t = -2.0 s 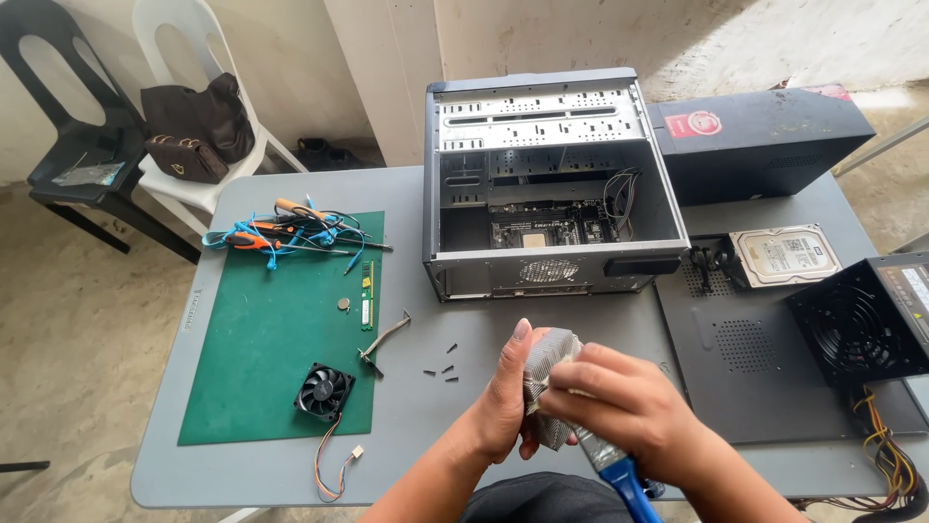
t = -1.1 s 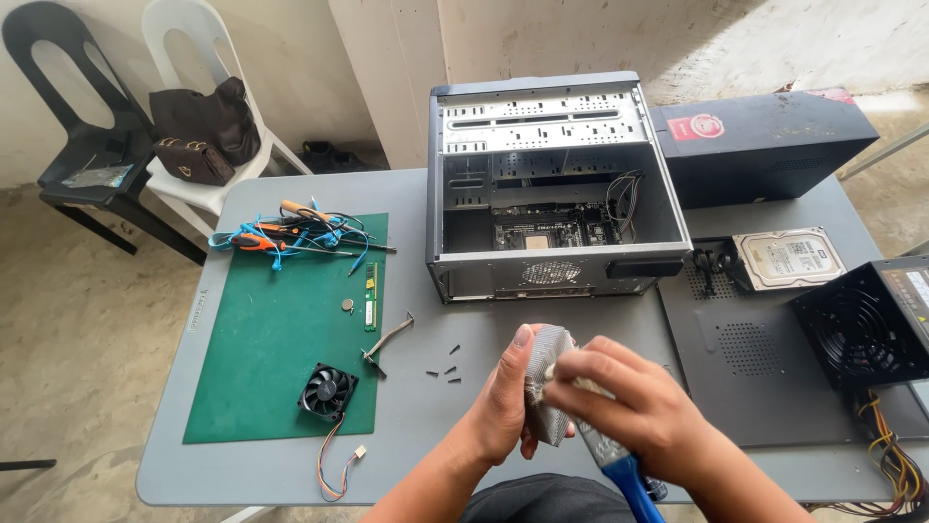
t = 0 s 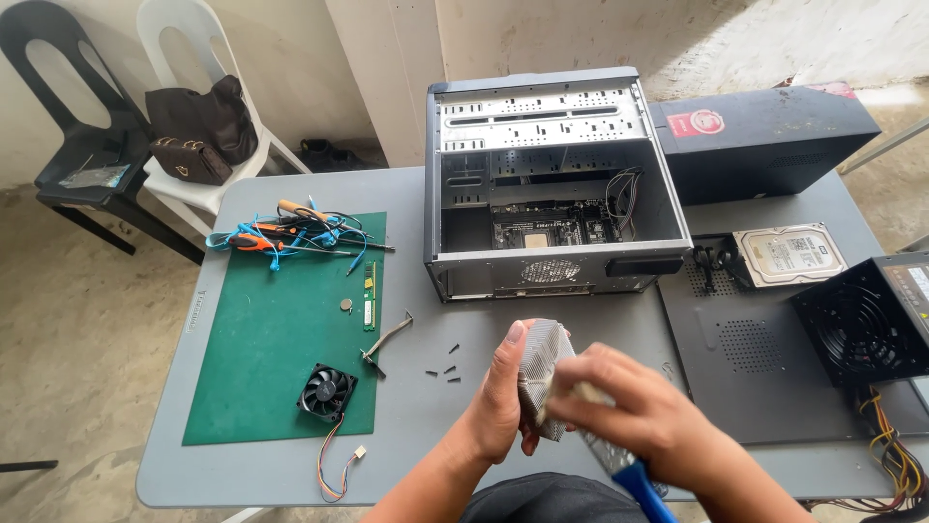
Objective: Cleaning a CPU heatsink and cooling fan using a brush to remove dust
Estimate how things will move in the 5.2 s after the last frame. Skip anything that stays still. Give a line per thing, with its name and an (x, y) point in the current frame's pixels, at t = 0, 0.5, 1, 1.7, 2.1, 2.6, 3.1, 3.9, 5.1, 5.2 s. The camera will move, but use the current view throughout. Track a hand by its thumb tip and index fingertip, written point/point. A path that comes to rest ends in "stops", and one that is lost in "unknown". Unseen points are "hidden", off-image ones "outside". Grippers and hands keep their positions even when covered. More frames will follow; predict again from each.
finned aluminium heatsink: (543, 376) (543, 371) (539, 374) (538, 376) (541, 373) (534, 369) (534, 367) (534, 368) (554, 392) (553, 394)
blue and yellow paintbrush: (629, 472) (611, 493) (628, 480) (631, 461) (627, 480) (613, 465) (605, 480) (613, 465) (679, 429) (674, 435)
left hand: (514, 324)/(567, 347) (512, 317)/(577, 340) (509, 316)/(573, 338) (509, 318)/(573, 338) (511, 317)/(573, 340) (510, 316)/(567, 345) (502, 315)/(559, 335) (505, 319)/(559, 339) (524, 325)/(588, 359) (522, 326)/(587, 362)
right hand: (577, 414)/(552, 406) (565, 421)/(544, 424) (564, 412)/(553, 405) (584, 398)/(570, 398) (560, 424)/(555, 416) (563, 399)/(552, 410) (571, 402)/(553, 412) (566, 405)/(553, 410) (589, 373)/(593, 375) (581, 388)/(589, 382)

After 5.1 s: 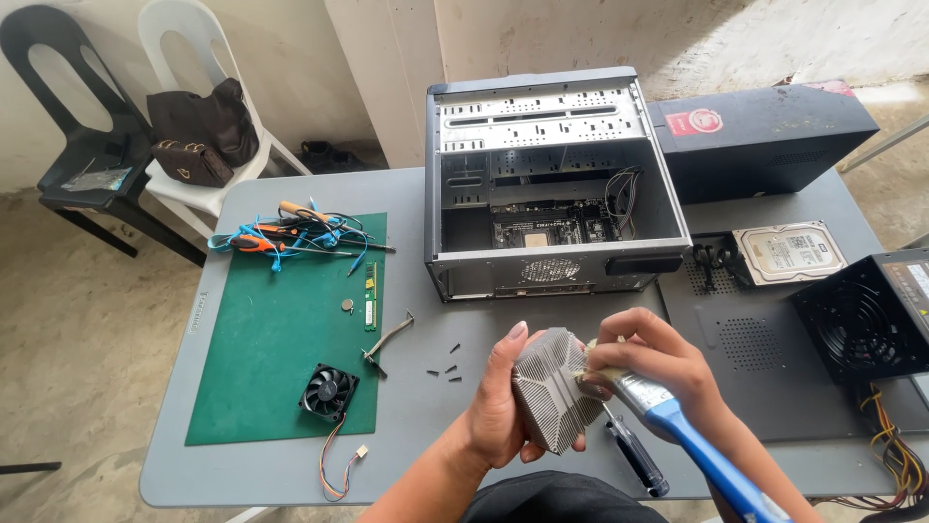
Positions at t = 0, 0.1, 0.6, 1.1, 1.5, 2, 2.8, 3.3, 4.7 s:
finned aluminium heatsink: (553, 389) (552, 391) (560, 393) (561, 399) (565, 404) (559, 401) (548, 388) (542, 371) (548, 377)
blue and yellow paintbrush: (676, 426) (672, 431) (699, 412) (684, 423) (703, 422) (695, 437) (669, 454) (721, 415) (691, 418)
left hand: (523, 323)/(586, 357) (521, 325)/(585, 360) (528, 330)/(589, 360) (539, 341)/(582, 363) (547, 346)/(594, 369) (537, 343)/(582, 366) (519, 332)/(569, 356) (503, 333)/(544, 333) (523, 342)/(555, 340)
right hand: (587, 371)/(592, 373) (579, 386)/(588, 379) (597, 372)/(600, 362) (582, 377)/(592, 364) (599, 400)/(598, 377) (591, 405)/(588, 387) (584, 395)/(587, 381) (601, 377)/(606, 365) (583, 397)/(592, 398)

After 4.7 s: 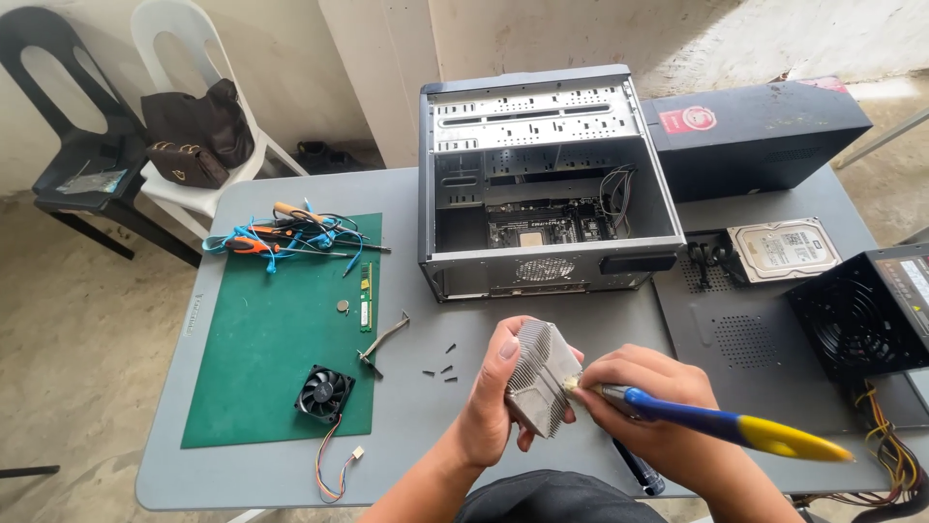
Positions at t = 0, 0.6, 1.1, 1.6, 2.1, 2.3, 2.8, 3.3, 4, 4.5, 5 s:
finned aluminium heatsink: (540, 376) (543, 375) (540, 373) (545, 384) (537, 386) (537, 386) (534, 379) (527, 365) (522, 356) (500, 347) (528, 364)
blue and yellow paintbrush: (682, 415) (661, 428) (654, 437) (690, 438) (713, 425) (703, 423) (679, 434) (670, 413) (632, 451) (637, 466) (657, 442)
left hand: (514, 341)/(547, 338) (521, 347)/(549, 335) (518, 347)/(546, 331) (520, 344)/(566, 342) (484, 333)/(558, 343) (491, 335)/(558, 349) (487, 330)/(555, 339) (467, 314)/(539, 331) (477, 318)/(542, 334) (447, 307)/(522, 309) (484, 326)/(548, 341)
right hand: (575, 396)/(584, 396) (575, 386)/(581, 394) (573, 383)/(583, 394) (574, 388)/(585, 392) (577, 389)/(593, 391) (575, 390)/(586, 393) (573, 394)/(581, 400) (557, 414)/(570, 415) (539, 404)/(549, 411) (537, 427)/(548, 430) (546, 406)/(555, 410)

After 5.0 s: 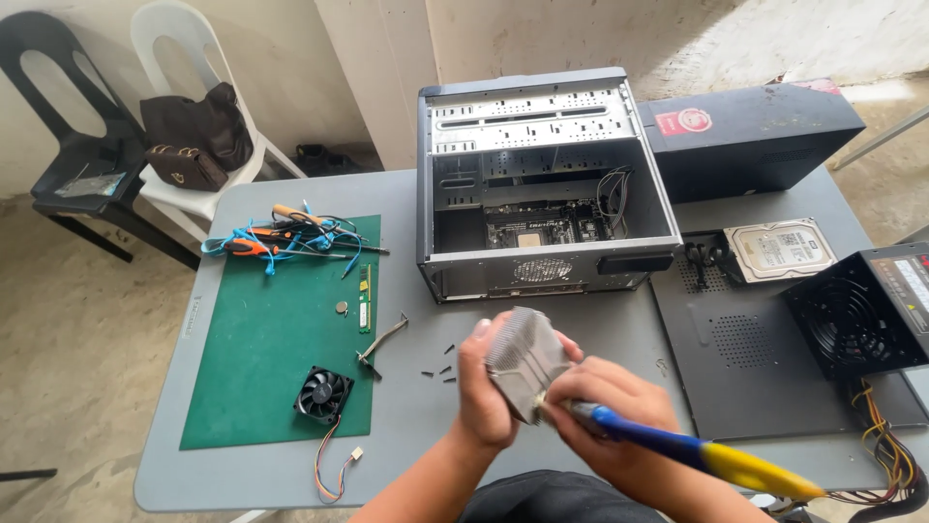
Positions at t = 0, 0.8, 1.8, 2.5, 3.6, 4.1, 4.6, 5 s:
finned aluminium heatsink: (525, 362) (505, 346) (543, 383) (546, 381) (521, 378) (521, 391) (506, 400) (496, 415)
blue and yellow paintbrush: (653, 439) (661, 439) (641, 453) (670, 440) (710, 382) (660, 435) (644, 395) (630, 386)
left hand: (482, 325)/(545, 339) (457, 312)/(523, 316) (515, 350)/(563, 359) (527, 367)/(560, 354) (488, 324)/(542, 359) (514, 377)/(506, 380) (484, 407)/(488, 416) (352, 395)/(317, 366)
right hand: (543, 403)/(552, 407) (541, 414)/(552, 415) (547, 400)/(558, 398) (564, 386)/(573, 388) (607, 380)/(611, 384) (663, 445)/(677, 466) (654, 420)/(657, 427) (641, 425)/(650, 396)

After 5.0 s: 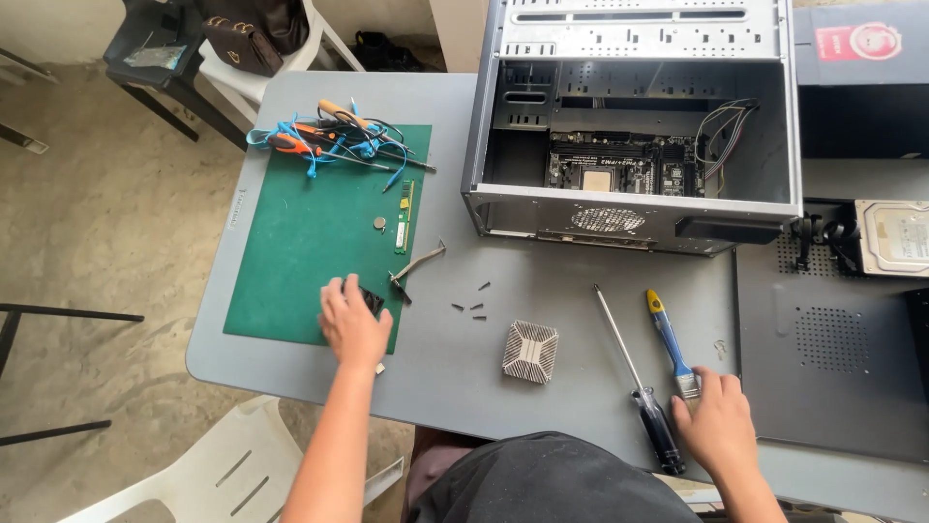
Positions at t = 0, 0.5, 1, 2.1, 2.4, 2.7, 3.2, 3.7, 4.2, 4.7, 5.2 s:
blue and yellow paintbrush: (676, 357) (698, 331) (641, 385) (545, 358) (581, 355) (564, 376) (529, 410) (579, 389) (573, 364) (671, 421) (668, 435)
small black cooling fan: (363, 305) (401, 320) (514, 343) (474, 326) (476, 322) (471, 314) (487, 318) (496, 325) (488, 326) (347, 296) (347, 301)
left hand: (384, 312)/(352, 279) (379, 310)/(402, 284) (484, 307)/(534, 306) (466, 279)/(524, 287) (461, 281)/(517, 284) (454, 272)/(508, 270) (465, 275)/(517, 270) (475, 278)/(524, 282) (468, 282)/(514, 288) (376, 297)/(347, 272) (408, 269)/(416, 267)
right hand: (677, 400)/(696, 372) (680, 371)/(697, 395) (543, 379)/(554, 377) (494, 313)/(488, 302) (511, 341)/(505, 329) (498, 347)/(489, 337) (528, 341)/(520, 321) (523, 330)/(508, 320) (566, 334)/(542, 306) (626, 410)/(622, 394) (618, 414)/(612, 399)

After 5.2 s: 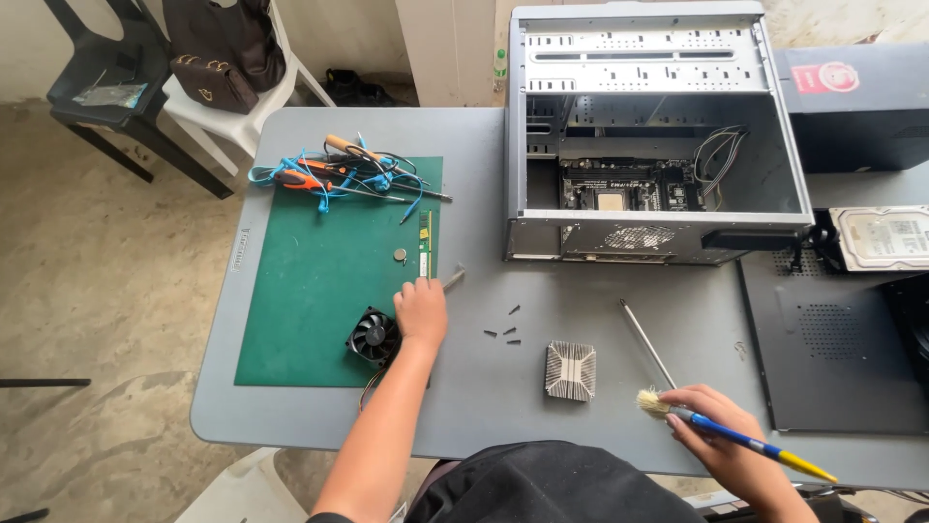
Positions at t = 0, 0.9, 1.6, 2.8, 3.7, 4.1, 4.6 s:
finned aluminium heatsink: (570, 370) (570, 370) (570, 370) (558, 358) (578, 302) (579, 308) (584, 314)
blue and yellow paintbrush: (726, 433) (618, 403) (639, 424) (696, 351) stops
metal heatsink retention clip: (450, 283) (578, 335) (598, 341) (543, 366) (575, 303) (581, 294) (578, 292)
left hand: (426, 299)/(434, 295) (540, 318)/(562, 312) (560, 312)/(578, 311) (525, 350)/(523, 340) (555, 310)/(561, 306) (559, 315)/(560, 312) (570, 324)/(571, 304)
right hand: (670, 419)/(660, 405) (560, 381)/(547, 368) (574, 390)/(559, 384) (563, 393)/(563, 329) (582, 340)/(602, 283) (573, 347)/(595, 293) (578, 349)/(590, 292)

